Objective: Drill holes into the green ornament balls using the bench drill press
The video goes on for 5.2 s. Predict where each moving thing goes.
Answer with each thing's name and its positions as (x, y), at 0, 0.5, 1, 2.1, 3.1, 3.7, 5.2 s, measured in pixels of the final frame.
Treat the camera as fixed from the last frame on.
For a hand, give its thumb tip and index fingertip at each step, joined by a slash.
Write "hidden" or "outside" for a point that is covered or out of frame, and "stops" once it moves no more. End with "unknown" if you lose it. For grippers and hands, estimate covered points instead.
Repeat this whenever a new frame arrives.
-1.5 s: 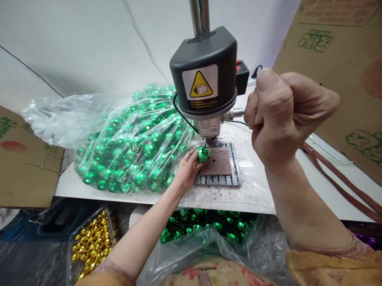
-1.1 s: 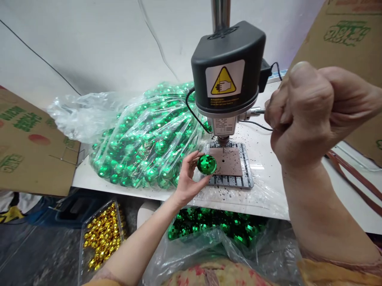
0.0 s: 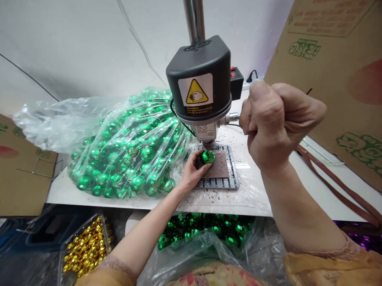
green faceted ornament ball: hidden hidden hidden hidden (188, 150) (198, 161) (207, 158)
left hand: (211, 165)/(204, 151) (216, 165)/(208, 154) (216, 166)/(208, 154) (216, 164)/(208, 154) (191, 154)/(190, 144) (194, 157)/(194, 153) (209, 162)/(205, 151)
right hand: (250, 82)/(262, 128) (251, 79)/(259, 126) (254, 111)/(257, 150) (249, 104)/(261, 140) (255, 78)/(258, 125) (255, 80)/(258, 126) (253, 57)/(253, 115)

